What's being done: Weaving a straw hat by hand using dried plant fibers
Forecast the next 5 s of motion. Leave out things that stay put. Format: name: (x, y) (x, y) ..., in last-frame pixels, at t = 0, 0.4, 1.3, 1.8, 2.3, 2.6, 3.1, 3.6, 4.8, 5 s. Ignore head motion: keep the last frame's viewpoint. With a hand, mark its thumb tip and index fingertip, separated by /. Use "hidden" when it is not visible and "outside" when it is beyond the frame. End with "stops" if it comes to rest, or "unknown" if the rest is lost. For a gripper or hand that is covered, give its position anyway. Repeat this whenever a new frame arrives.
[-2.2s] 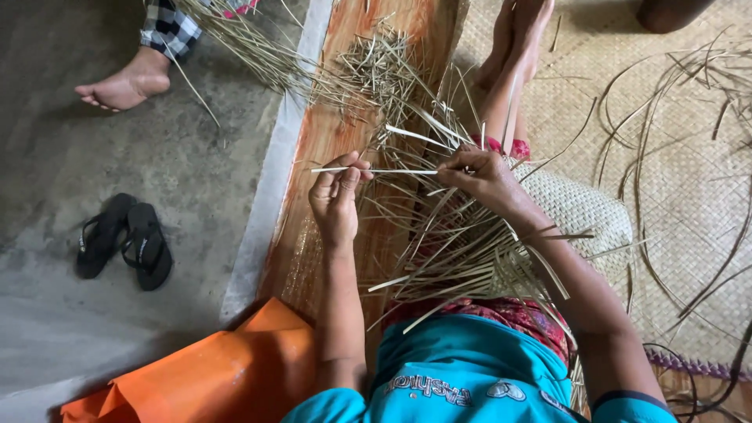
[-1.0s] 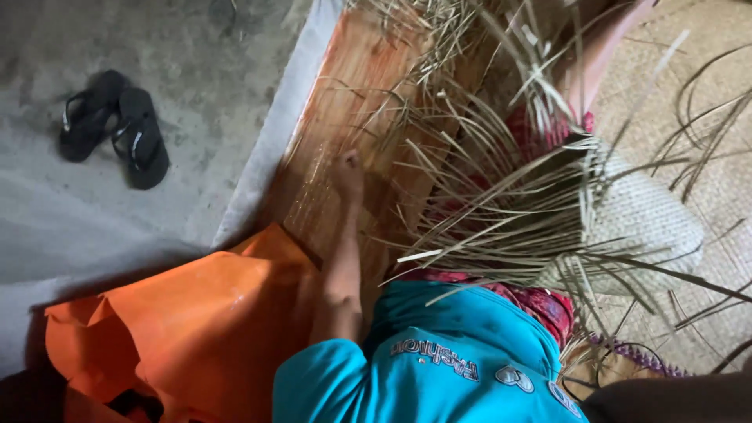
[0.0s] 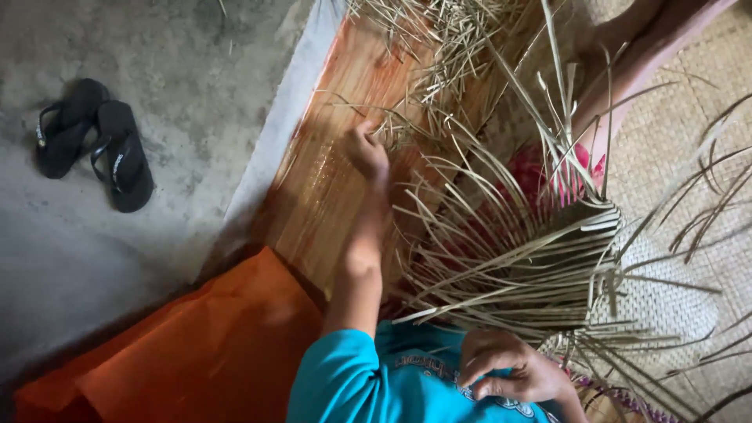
thin straw strip: hidden hidden (504, 376) (495, 381) (492, 379) (496, 388) (504, 383) hidden (418, 324) (424, 321)
short straw strip: hidden hidden (423, 189) (455, 242) (417, 287) (408, 231) (377, 139) (391, 122) hidden hidden
left hand: (369, 134)/(370, 125) (366, 117)/(367, 106) (446, 219)/(443, 211) (460, 217)/(456, 214) (457, 279)/(460, 274) (448, 264)/(452, 263) (375, 124)/(369, 112) (436, 94)/(435, 94) (409, 110)/(419, 119) (456, 119)/(463, 109)
right hand: (471, 400)/(463, 389) (463, 382)/(454, 372) (481, 283)/(465, 265) (472, 299)/(472, 314) (467, 289)/(470, 288) (467, 299)/(468, 294) (463, 318)/(459, 312) (457, 315)/(451, 307) stops

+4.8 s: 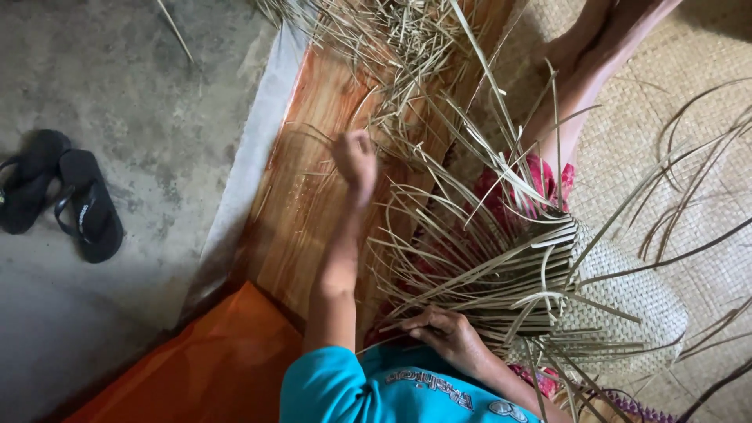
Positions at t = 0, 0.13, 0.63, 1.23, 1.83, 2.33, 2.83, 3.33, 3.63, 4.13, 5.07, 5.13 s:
straight straw strip: hidden hidden hidden hidden (429, 68) (310, 107) (323, 111) stops
pale straw strip: hidden hidden hidden hidden hidden hidden hidden hidden (336, 114) (330, 156) (333, 149) (323, 150)
left hand: (357, 138)/(367, 146) (403, 141)/(408, 132) (453, 143)/(448, 121) (424, 114)/(419, 108) (411, 118)/(414, 111) (319, 160)/(317, 154) (341, 150)/(349, 153) (357, 145)/(356, 147) (329, 139)/(335, 146) (315, 166)/(320, 166) (345, 158)/(347, 158) (351, 173)/(352, 173)

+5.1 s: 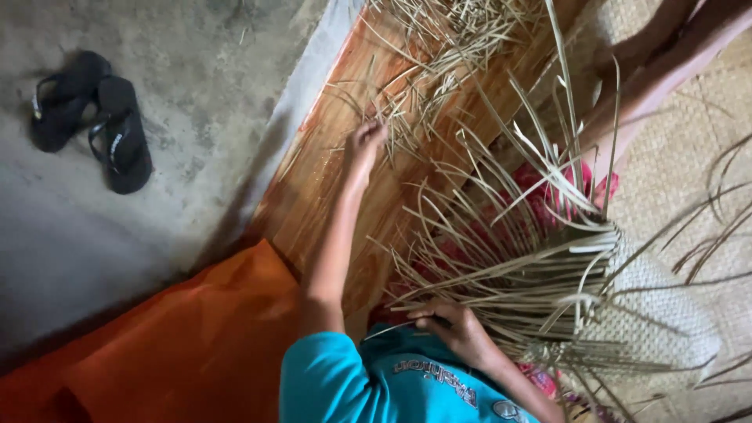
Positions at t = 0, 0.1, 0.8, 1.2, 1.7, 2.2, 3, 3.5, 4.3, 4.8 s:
pale straw strip: (378, 115) (369, 114) (438, 219) (447, 256) (476, 253) (466, 229) (469, 267) outside (569, 363) hidden
left hand: (389, 127)/(390, 128) (394, 144)/(394, 144) (447, 262)/(446, 261) (457, 220)/(456, 223) (475, 258)/(469, 253) (478, 268)/(475, 270) (471, 227)/(466, 229) outside (500, 340)/(485, 353) (500, 290)/(513, 292)
right hand: (419, 325)/(413, 316) (420, 323)/(412, 313) (444, 288)/(438, 296) (446, 301)/(441, 315) (456, 299)/(463, 306) (466, 299)/(463, 295) (474, 312)/(464, 320) outside/(521, 418) outside (571, 371)/(562, 380)

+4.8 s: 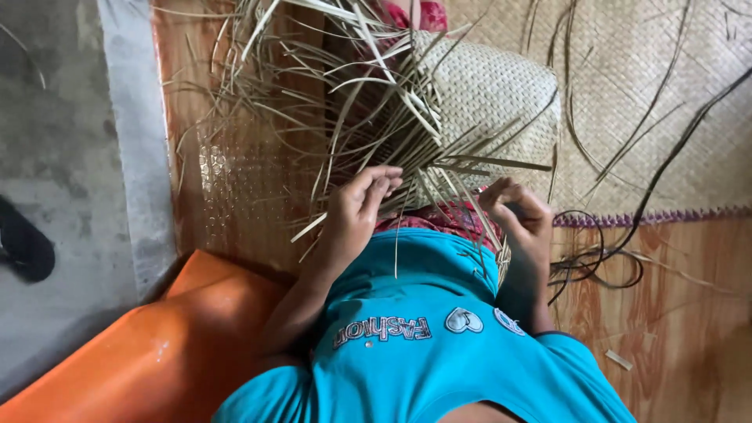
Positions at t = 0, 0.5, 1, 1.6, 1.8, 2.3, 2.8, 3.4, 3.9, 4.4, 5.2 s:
partly woven straw hat: (468, 118) (457, 116) (456, 122) (461, 110) (460, 108) (457, 103) (453, 113) (456, 116) (461, 124) (463, 123) (484, 111)
left hand: (387, 180)/(402, 172) (404, 186)/(414, 175) (417, 202)/(422, 192) (394, 166)/(410, 160) (412, 174)/(416, 168) (424, 163)/(418, 147) (424, 159)/(411, 159) (416, 173)/(398, 195) (432, 165)/(412, 173) (407, 180)/(419, 161) (424, 176)/(412, 187)
right hand: (491, 202)/(493, 214) (468, 205)/(470, 200) (469, 199)/(475, 205) (456, 213)/(458, 210) (455, 210)/(458, 208) (446, 210)/(450, 213) (497, 177)/(497, 180) (442, 158)/(442, 160) (426, 189)/(422, 194) (448, 181)/(450, 181) (447, 173)/(452, 170)

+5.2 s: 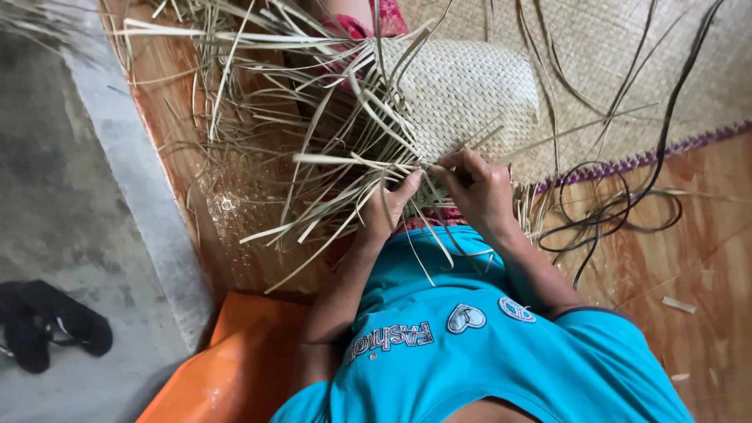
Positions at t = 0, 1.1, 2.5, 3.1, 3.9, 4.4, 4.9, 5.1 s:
left hand: (414, 179)/(406, 190) (438, 189)/(427, 172) (436, 184)/(419, 167) (422, 178)/(423, 181) (429, 164)/(423, 165) (440, 178)/(416, 172) (427, 177)/(410, 170) (423, 170)/(405, 170)
right hand: (436, 171)/(440, 168) (431, 175)/(442, 181) (439, 175)/(435, 175) (438, 179)/(439, 174) (429, 153)/(416, 161) (409, 125)/(400, 135) (409, 146)/(409, 143) (420, 186)/(422, 184)

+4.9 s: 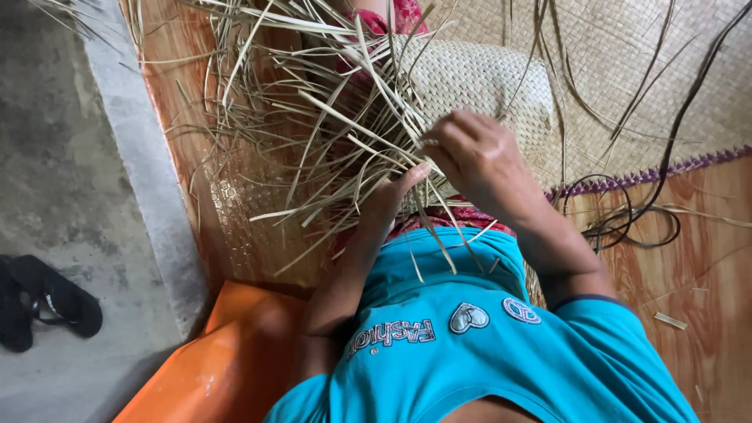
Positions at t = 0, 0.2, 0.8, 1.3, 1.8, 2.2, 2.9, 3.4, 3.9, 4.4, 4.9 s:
left hand: (439, 177)/(422, 171) (436, 170)/(417, 170) (423, 163)/(414, 161) (430, 166)/(415, 162) (437, 160)/(414, 157) (438, 163)/(414, 157) (439, 158)/(419, 156) (436, 163)/(417, 165) (436, 162)/(418, 170) (437, 157)/(419, 166) (428, 157)/(416, 164)
right hand: (426, 142)/(427, 139) (434, 184)/(435, 182) (420, 149)/(423, 147) (427, 140)/(431, 143) (422, 130)/(421, 134) (421, 130)/(420, 132) (423, 129)/(417, 126) (423, 127)/(416, 125) (421, 127)/(418, 125) (424, 127)/(418, 126) (425, 141)/(424, 135)

